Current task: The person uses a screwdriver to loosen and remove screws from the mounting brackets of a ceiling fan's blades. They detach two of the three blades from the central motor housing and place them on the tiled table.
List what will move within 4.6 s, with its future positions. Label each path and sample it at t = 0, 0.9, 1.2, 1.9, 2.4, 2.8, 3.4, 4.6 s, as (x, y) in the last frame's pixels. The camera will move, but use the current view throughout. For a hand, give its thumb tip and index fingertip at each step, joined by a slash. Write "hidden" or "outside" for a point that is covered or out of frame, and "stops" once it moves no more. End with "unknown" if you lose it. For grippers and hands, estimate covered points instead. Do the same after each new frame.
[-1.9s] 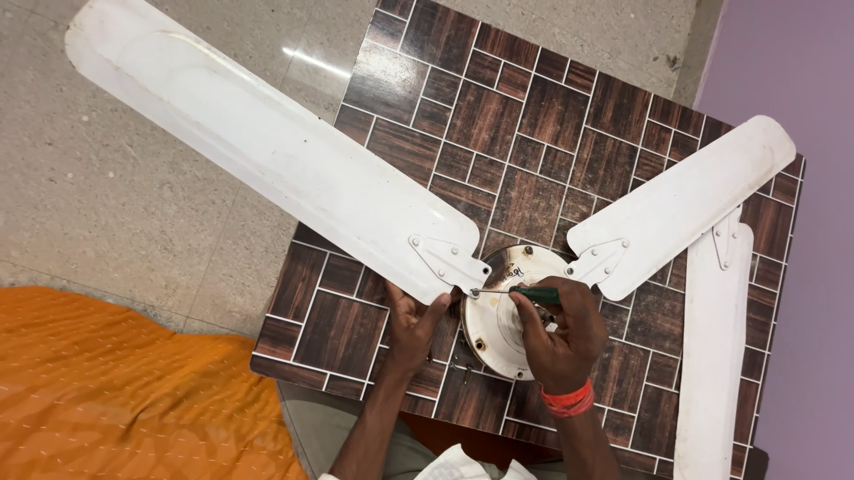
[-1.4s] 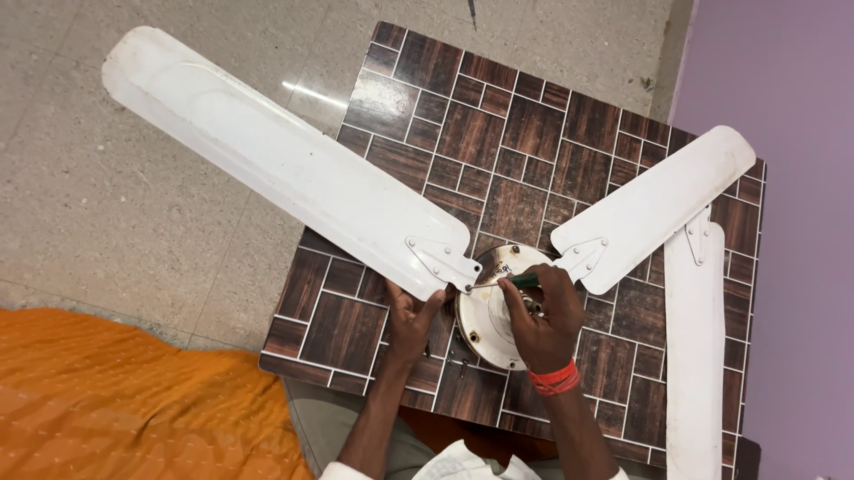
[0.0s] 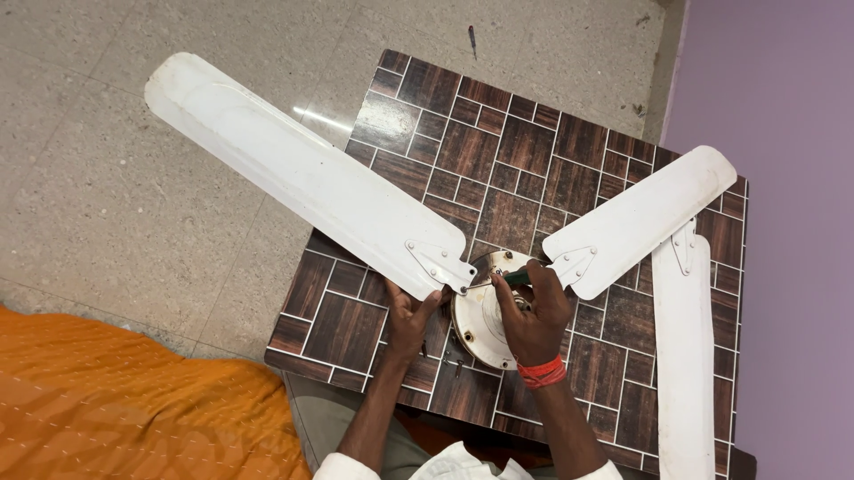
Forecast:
white fan blade: (307, 173) (306, 173) (298, 167) (297, 167) (299, 168) (297, 168) (291, 165) (286, 163)
right hand: (496, 279)/(521, 262) (503, 275)/(531, 232) (499, 278)/(529, 233) (496, 280)/(516, 240) (494, 280)/(512, 252) (508, 277)/(523, 242) (511, 288)/(521, 255) (504, 283)/(509, 257)

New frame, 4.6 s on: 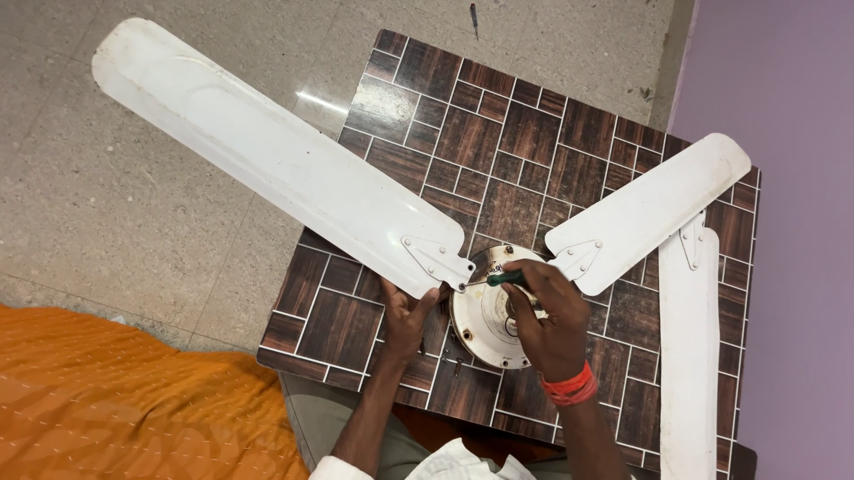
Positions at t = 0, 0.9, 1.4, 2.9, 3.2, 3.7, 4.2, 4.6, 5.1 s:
white fan blade: (278, 156) (258, 154) (258, 155) (274, 159) (295, 162) (320, 186) (329, 188) (329, 182) (331, 189)
green-handled screwdriver: (496, 280) (489, 253) (490, 255) (475, 246) (477, 144) (449, 51) (429, 64) (477, 180) (541, 320)
clear tester screwdriver with red cap: (474, 19) (474, 19) (474, 19) (474, 19) (474, 19) (474, 19) (431, 85) (469, 163) (539, 188)
left hand: (436, 292)/(390, 254) (436, 294)/(391, 259) (437, 295)/(393, 259) (436, 290)/(392, 255) (437, 290)/(393, 255) (433, 285)/(391, 252) (431, 281)/(388, 250) stops
right hand: (506, 287)/(512, 260) (507, 297)/(504, 285) (508, 300)/(504, 288) (494, 285)/(497, 283) (509, 211)/(515, 206) (480, 109)/(485, 107) (454, 125)/(456, 118) (486, 199)/(490, 191) (547, 185)/(543, 192)

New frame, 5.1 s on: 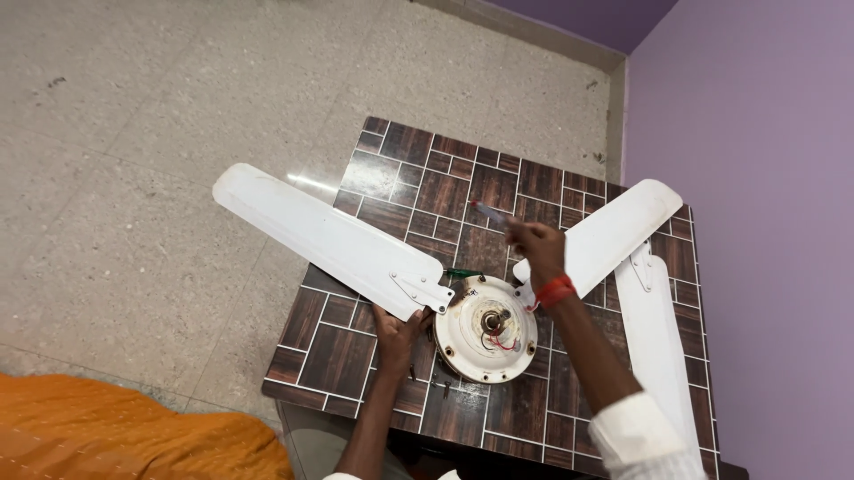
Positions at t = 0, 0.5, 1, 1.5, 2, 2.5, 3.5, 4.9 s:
green-handled screwdriver: (451, 272) (451, 272) (451, 272) (451, 272) (451, 272) (428, 160) (450, 270) (450, 270)
clear tester screwdriver with red cap: (496, 216) (597, 364) (576, 359) (519, 316) (463, 316) (456, 150) hidden (470, 307)
right hand: (514, 223)/(512, 230) (605, 343)/(589, 340) (555, 352)/(552, 333) (492, 285)/(495, 273) (469, 277)/(477, 243) (467, 159)/(466, 148) (459, 240)/(459, 227) (467, 285)/(469, 269)

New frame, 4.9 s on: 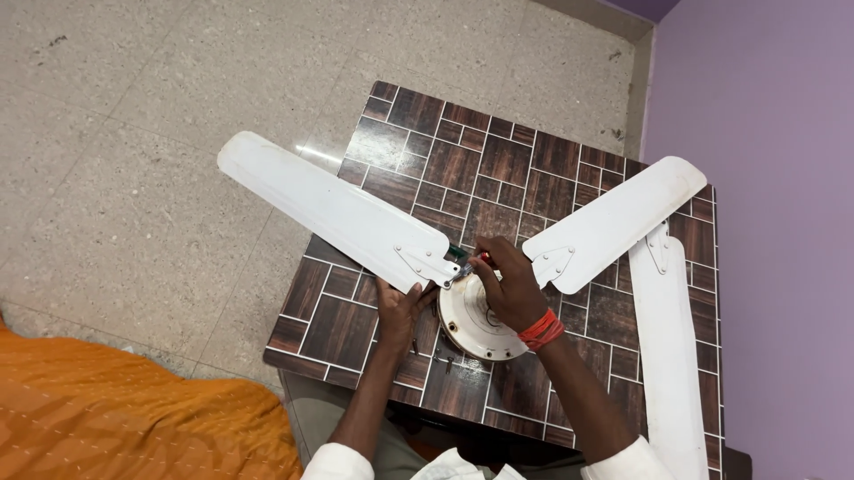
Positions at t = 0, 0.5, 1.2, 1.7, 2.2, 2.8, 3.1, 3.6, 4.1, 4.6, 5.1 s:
white fan blade: (336, 211) (320, 198) (318, 194) (314, 192) stops
right hand: (470, 260)/(473, 244) (464, 263)/(469, 240) (466, 271)/(469, 256) (461, 271)/(463, 262) (457, 268)/(465, 247) (460, 267)/(464, 249) (469, 265)/(467, 244) (455, 265)/(463, 251) (455, 271)/(461, 254) (449, 264)/(454, 245) (462, 258)/(461, 241)

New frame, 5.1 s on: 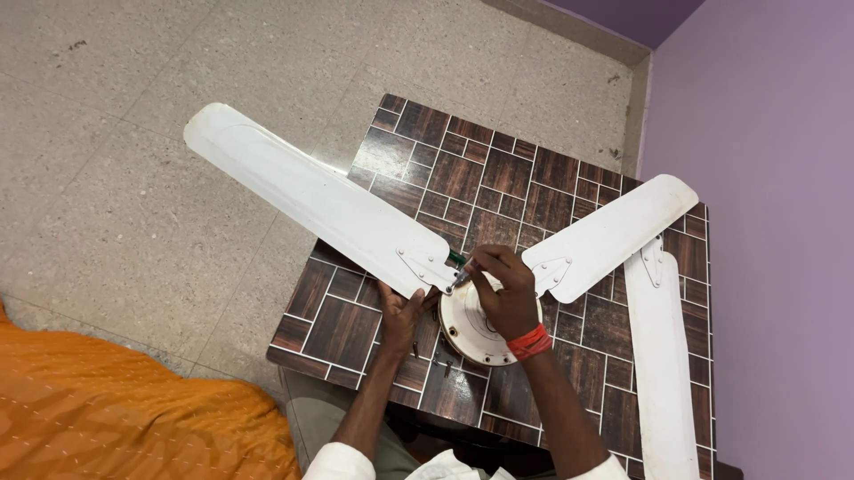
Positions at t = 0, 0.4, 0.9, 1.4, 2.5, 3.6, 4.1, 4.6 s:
clear tester screwdriver with red cap: (463, 276) (462, 278) (463, 271) (417, 354) (485, 296) (467, 275) stops
right hand: (467, 267)/(467, 251) (465, 272)/(464, 255) (470, 271)/(470, 248) (436, 324)/(436, 313) (480, 306)/(509, 272) (458, 284)/(475, 254) (456, 276)/(466, 253) (460, 271)/(466, 253)

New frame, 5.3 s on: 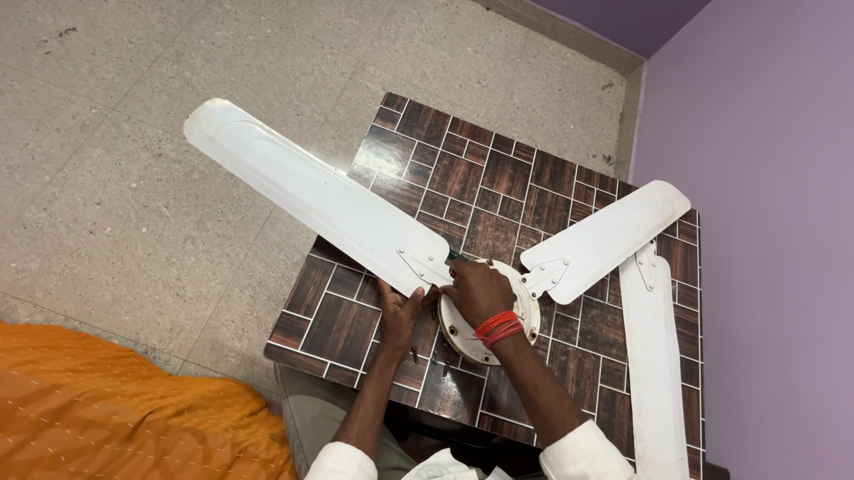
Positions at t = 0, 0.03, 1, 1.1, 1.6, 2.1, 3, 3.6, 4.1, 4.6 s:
white fan blade: (318, 196) (317, 197) (324, 208) (324, 208) (326, 210) (328, 211) (368, 212) (372, 244) (371, 247) (378, 244)
clear tester screwdriver with red cap: hidden hidden hidden hidden hidden (505, 372) (523, 384) (523, 376) (529, 378) (547, 383)
small dark screw: (444, 289) (444, 290) (421, 360) stops
left hand: (421, 288)/(389, 261) (421, 288)/(388, 260) (419, 286)/(386, 258) (419, 286)/(387, 257) (420, 284)/(384, 258) (409, 288)/(376, 259) (324, 315)/(329, 273) (319, 329)/(327, 287) (327, 331)/(306, 299) (335, 340)/(317, 297)
right hand: (442, 291)/(455, 278) (443, 290)/(453, 278) (430, 366)/(431, 359) (433, 367)/(430, 359) (430, 364)/(430, 354) (487, 362)/(494, 352) (507, 369)/(507, 364) (508, 363)/(509, 358) (513, 363)/(514, 357) (532, 366)/(533, 364)

